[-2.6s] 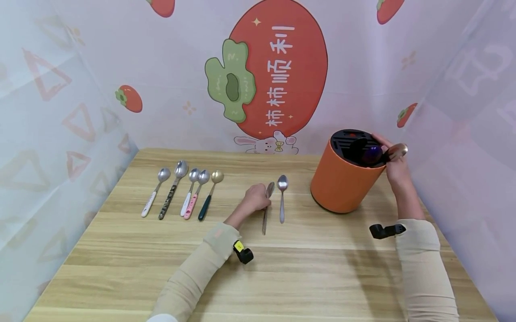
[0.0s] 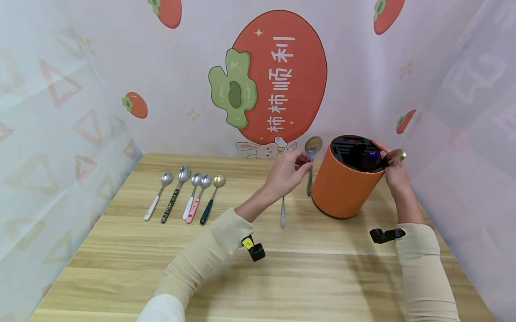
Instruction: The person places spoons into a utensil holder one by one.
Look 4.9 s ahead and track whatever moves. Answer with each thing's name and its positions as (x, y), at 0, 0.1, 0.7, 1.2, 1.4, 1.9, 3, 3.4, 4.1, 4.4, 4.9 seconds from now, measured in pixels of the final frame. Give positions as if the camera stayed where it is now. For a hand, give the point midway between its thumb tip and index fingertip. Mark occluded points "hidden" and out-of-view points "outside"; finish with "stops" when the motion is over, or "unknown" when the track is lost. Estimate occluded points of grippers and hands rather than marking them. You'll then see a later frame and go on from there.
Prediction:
plain silver spoon: (311, 165) (314, 162) (337, 145) (357, 135) (358, 135) (364, 145) hidden hidden hidden hidden hidden
left hand: (309, 165) (311, 161) (336, 145) (356, 134) (360, 136) (363, 149) (343, 151) (319, 153) (295, 176) (287, 186) (282, 200)

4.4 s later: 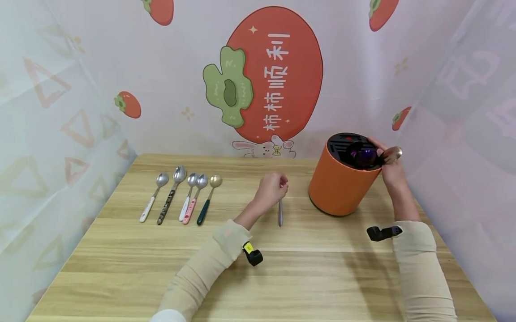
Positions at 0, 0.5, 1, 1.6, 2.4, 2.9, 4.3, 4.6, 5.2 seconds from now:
plain silver spoon: (281, 203) (281, 203) (281, 202) (280, 203) (281, 196) (282, 194) (322, 162) (332, 149) (355, 131)
left hand: (284, 185) (279, 200) (277, 202) (275, 203) (278, 199) (281, 196) (319, 167) (330, 154) (351, 135)

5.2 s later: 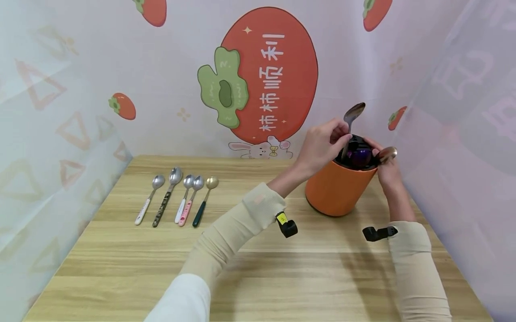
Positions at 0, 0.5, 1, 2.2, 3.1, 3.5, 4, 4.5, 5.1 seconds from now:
plain silver spoon: (349, 131) (359, 132) (362, 142) hidden hidden hidden hidden hidden hidden
left hand: (346, 136) (358, 138) (357, 150) (313, 165) (245, 191) (222, 196) (197, 200) (196, 209) (199, 210)

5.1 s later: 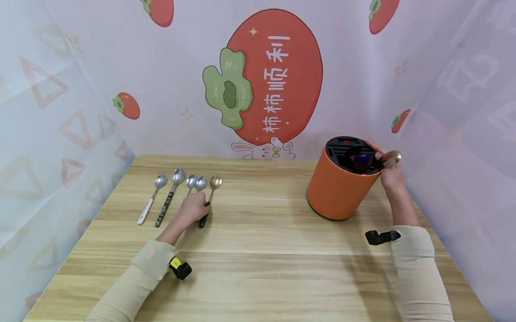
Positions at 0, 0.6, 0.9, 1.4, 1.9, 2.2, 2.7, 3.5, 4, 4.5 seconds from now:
gold spoon with dark green handle: (210, 200) (213, 193) (217, 192) (232, 189) (256, 183) (275, 175) (306, 158) (343, 132) (351, 136) (347, 150)
left hand: (202, 210) (207, 202) (212, 201) (228, 200) (252, 194) (270, 188) (301, 172) (337, 146) (346, 147) (342, 158)

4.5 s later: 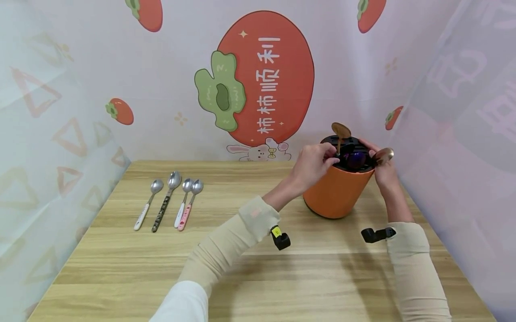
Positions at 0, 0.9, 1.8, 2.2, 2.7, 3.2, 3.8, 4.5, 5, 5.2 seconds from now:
spoon with pink handle: (189, 205) (189, 205) (189, 205) (189, 205) (189, 205) (185, 205) (186, 207) (199, 194) (216, 184) (227, 182)
left hand: (335, 157) (296, 170) (236, 194) (211, 202) (182, 210) (180, 212) (180, 215) (197, 203) (217, 194) (228, 191)

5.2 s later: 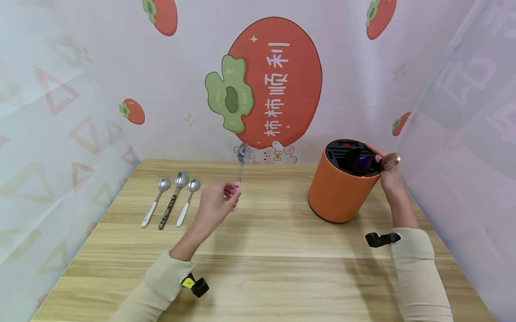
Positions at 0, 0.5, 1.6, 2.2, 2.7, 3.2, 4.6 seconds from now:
spoon with pink handle: (239, 179) (266, 173) (319, 154) (344, 137) (354, 135) (348, 146) hidden
left hand: (235, 191) (262, 187) (313, 167) (338, 153) (349, 146) (343, 153) (257, 181)

